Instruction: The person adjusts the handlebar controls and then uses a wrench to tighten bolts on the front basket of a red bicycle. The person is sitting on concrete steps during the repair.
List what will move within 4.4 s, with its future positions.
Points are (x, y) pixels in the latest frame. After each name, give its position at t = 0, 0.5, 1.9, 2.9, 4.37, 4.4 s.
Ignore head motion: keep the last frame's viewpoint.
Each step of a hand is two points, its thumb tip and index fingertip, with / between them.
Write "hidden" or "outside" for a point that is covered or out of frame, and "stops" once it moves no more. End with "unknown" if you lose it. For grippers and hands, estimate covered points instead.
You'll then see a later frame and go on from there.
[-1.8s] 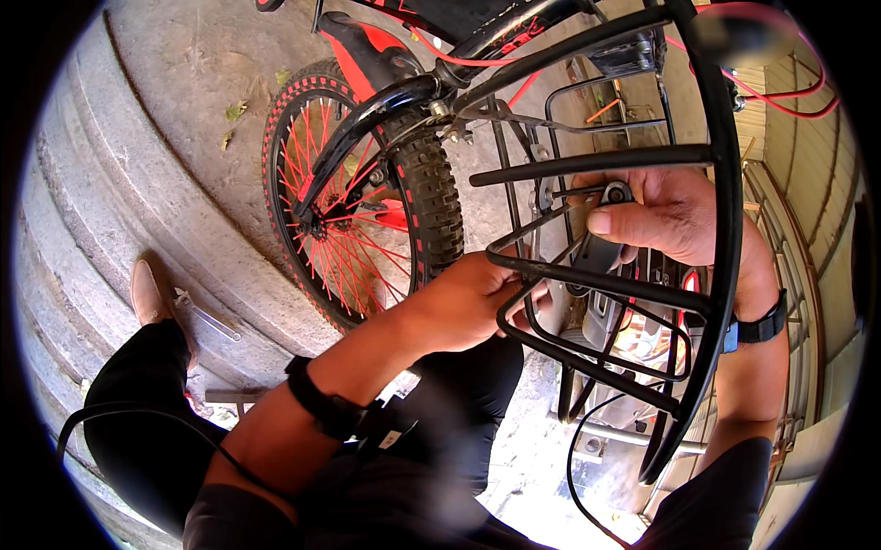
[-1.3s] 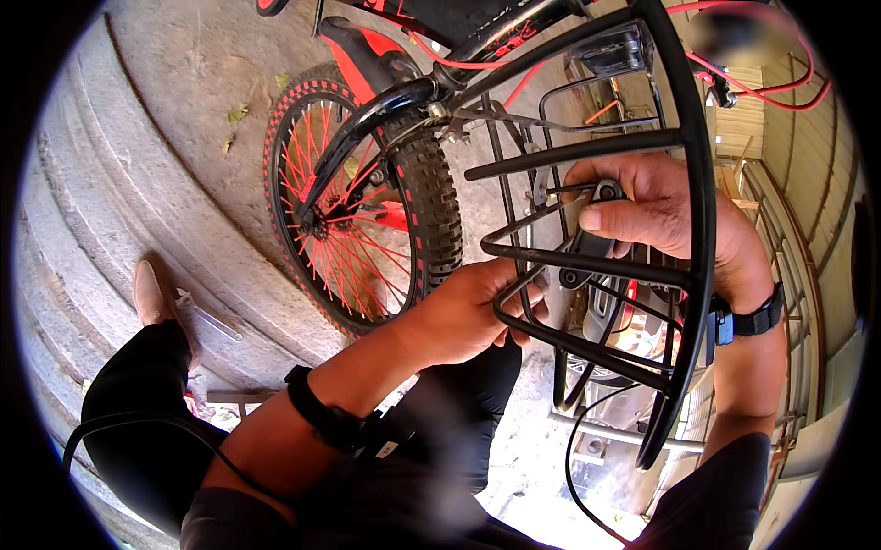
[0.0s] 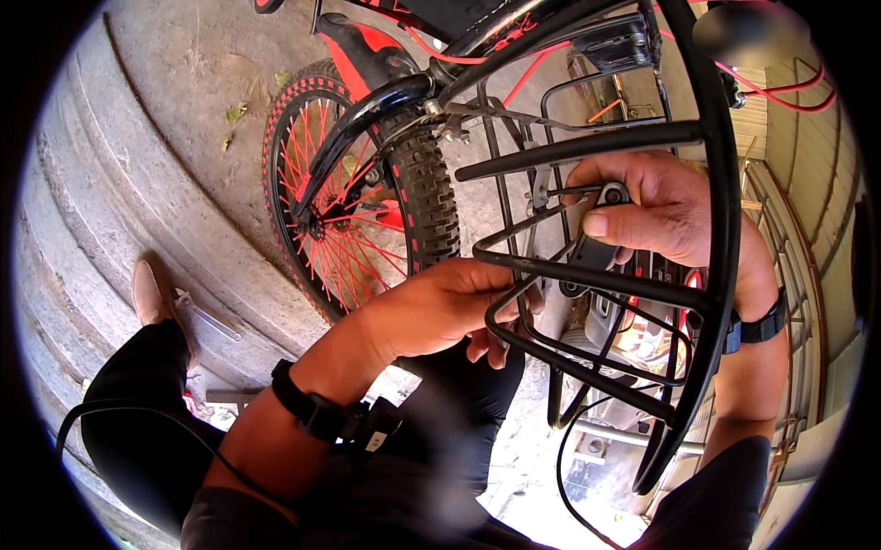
left hand: (529, 299)/(535, 314) (527, 292)/(535, 316) (556, 248)/(557, 254) (560, 282)/(551, 300) (554, 236)/(552, 244) (551, 231)/(549, 237)

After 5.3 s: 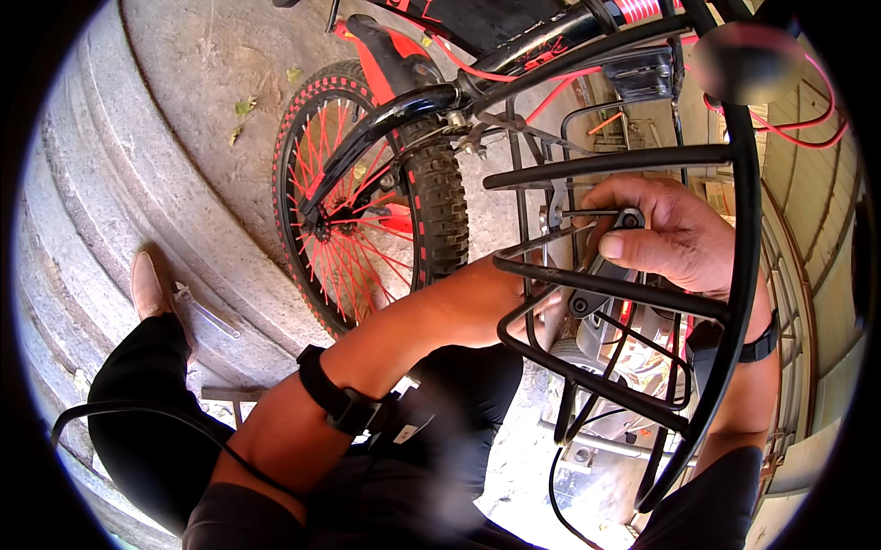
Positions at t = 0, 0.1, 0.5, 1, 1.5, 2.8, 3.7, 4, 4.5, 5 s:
black folding hex key multi-tool: (604, 264) (606, 265) (603, 267) (603, 270) (606, 270) (640, 258) (646, 193) (641, 165) (639, 173) (634, 163)
small steel wrench: hidden hidden hidden hidden hidden hidden (513, 255) (517, 239) (507, 209) (507, 218)
black wire bicycle basket: (625, 250) (626, 251) (621, 246) (623, 250) (629, 256) (566, 223) (606, 247) (609, 248) (606, 248) (607, 256)
left hand: (560, 302)/(552, 307) (560, 287)/(554, 294) (555, 279)/(560, 292) (557, 316)/(543, 348) (556, 291)/(554, 302) (487, 262)/(498, 273) (506, 251)/(525, 270) (508, 238)/(500, 283) (498, 222)/(481, 270) (498, 226)/(514, 240)
right hand: (600, 255)/(578, 223) (602, 257)/(580, 229) (602, 249)/(583, 220) (606, 265)/(580, 227) (610, 263)/(589, 229) (626, 251)/(602, 231) (645, 225)/(621, 177) (648, 211)/(621, 178) (648, 219)/(622, 188) (652, 206)/(617, 179)

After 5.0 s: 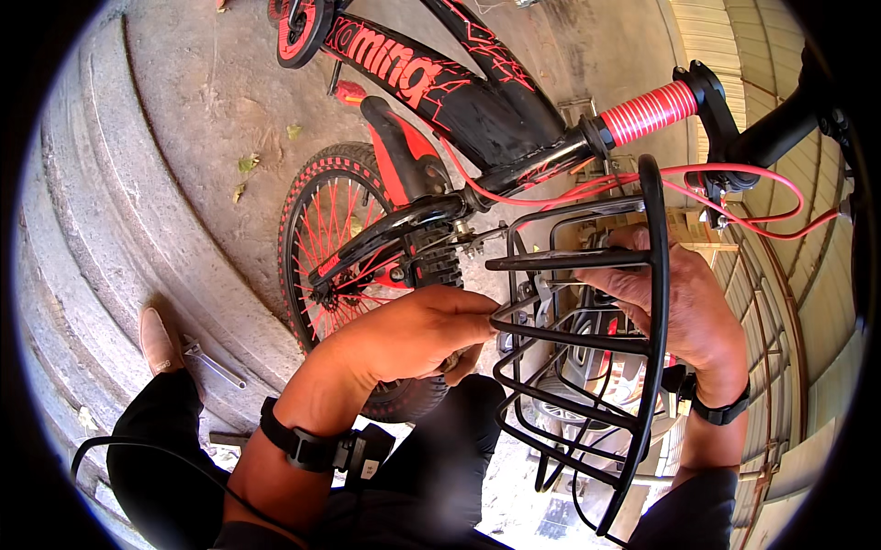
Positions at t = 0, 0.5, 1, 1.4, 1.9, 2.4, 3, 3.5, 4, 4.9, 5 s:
black folding hex key multi-tool: (611, 261) (611, 258) (606, 264) (613, 299) (620, 308) stops
small steel wrench: (504, 312) (503, 311) (498, 312) (492, 321) (519, 334) hidden hidden (487, 353) (491, 351) (500, 361) (496, 357)
black wire bicycle basket: (584, 341) (583, 341) (580, 339) (581, 339) (592, 350) (600, 344) (609, 346) (614, 343) (613, 342) (622, 347) (621, 346)
left hand: (498, 323)/(509, 327) (502, 324)/(512, 326) (503, 318)/(514, 327) (490, 319)/(520, 322) (518, 342)/(533, 330) (542, 338)/(550, 327) (528, 328)/(531, 335) (506, 318)/(500, 355) (517, 315)/(506, 351) (520, 327)/(520, 359) (519, 317)/(516, 358)
right hand: (624, 294)/(595, 278) (628, 288)/(593, 275) (615, 294)/(595, 279) (608, 313)/(595, 271) (609, 308)/(590, 281) (611, 308)/(595, 288) (617, 305)/(606, 302) (607, 315)/(598, 290) (604, 314)/(595, 285) stops

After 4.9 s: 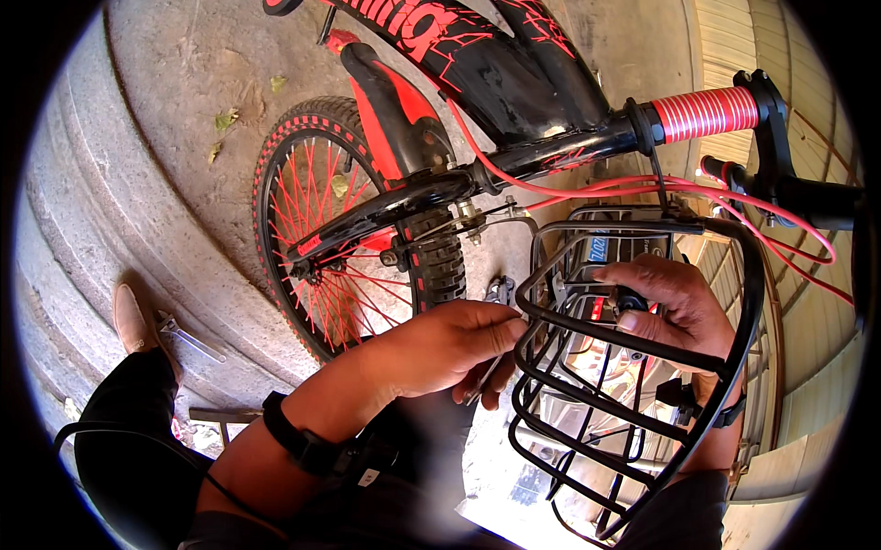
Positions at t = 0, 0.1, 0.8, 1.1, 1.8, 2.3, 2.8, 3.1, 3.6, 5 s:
small steel wrench: (496, 360) (492, 358) (505, 354) (515, 350) (513, 351) (515, 353) hidden hidden hidden hidden
left hand: (521, 324)/(517, 359) (522, 315)/(514, 358) (529, 331)/(519, 357) (534, 331)/(540, 345) (545, 337)/(532, 352) (529, 329)/(543, 340) (527, 337)/(540, 335) (531, 344)/(545, 333) (540, 330)/(540, 311) (541, 315)/(547, 301)

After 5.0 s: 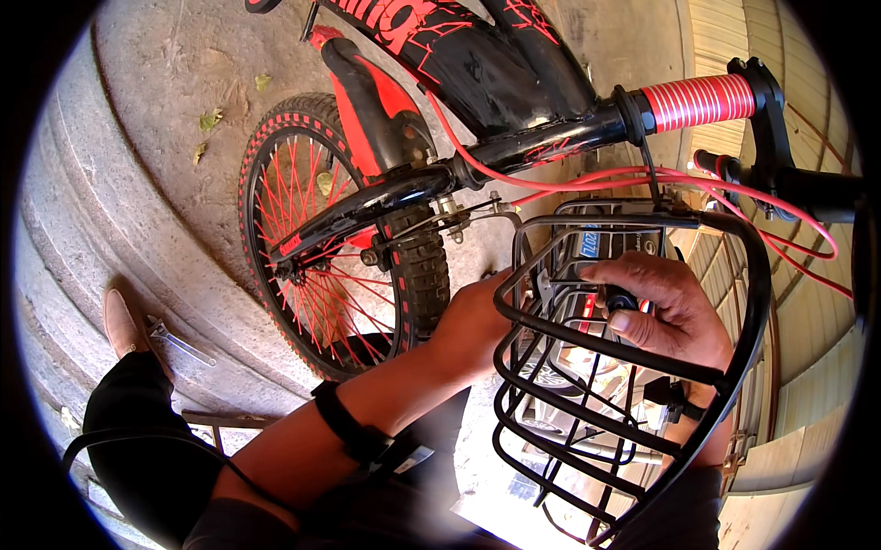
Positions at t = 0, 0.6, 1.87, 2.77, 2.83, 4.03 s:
left hand: (530, 312)/(535, 297) (527, 334)/(526, 335) (533, 338)/(534, 336) (527, 346)/(523, 337) (529, 339)/(524, 330) (512, 327)/(507, 302)

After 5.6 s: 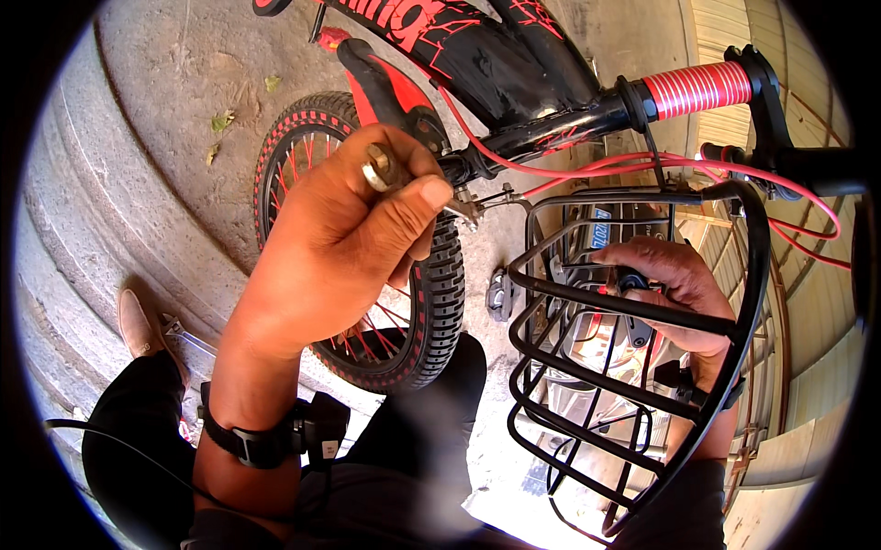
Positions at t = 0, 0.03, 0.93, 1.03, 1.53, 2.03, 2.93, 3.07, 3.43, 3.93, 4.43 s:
small steel wrench: (420, 190) (420, 190) (486, 221) (489, 220) (500, 205) (496, 219) (485, 289) (482, 296) (484, 308) (518, 324) (464, 284)
black wire bicycle basket: (630, 341) (631, 341) (634, 342) (634, 341) (635, 342) (634, 343) (627, 343) (623, 341) (603, 328) (582, 308) (596, 322)
left hand: (443, 178)/(428, 186) (442, 175)/(431, 186) (456, 150)/(484, 204) (459, 150)/(488, 203) (481, 133)/(503, 179) (470, 152)/(496, 201) (477, 304)/(481, 285) (476, 308)/(477, 288) (464, 339)/(448, 343) (497, 380)/(486, 363) (467, 322)/(472, 304)
right hand: (627, 302)/(607, 263) (627, 302)/(607, 263) (625, 313)/(598, 268) (626, 313)/(599, 267) (627, 310)/(605, 262) (625, 311)/(603, 263) (618, 301)/(606, 266) (616, 299)/(608, 273) (615, 293)/(606, 254) (612, 295)/(603, 258) (616, 287)/(606, 248)

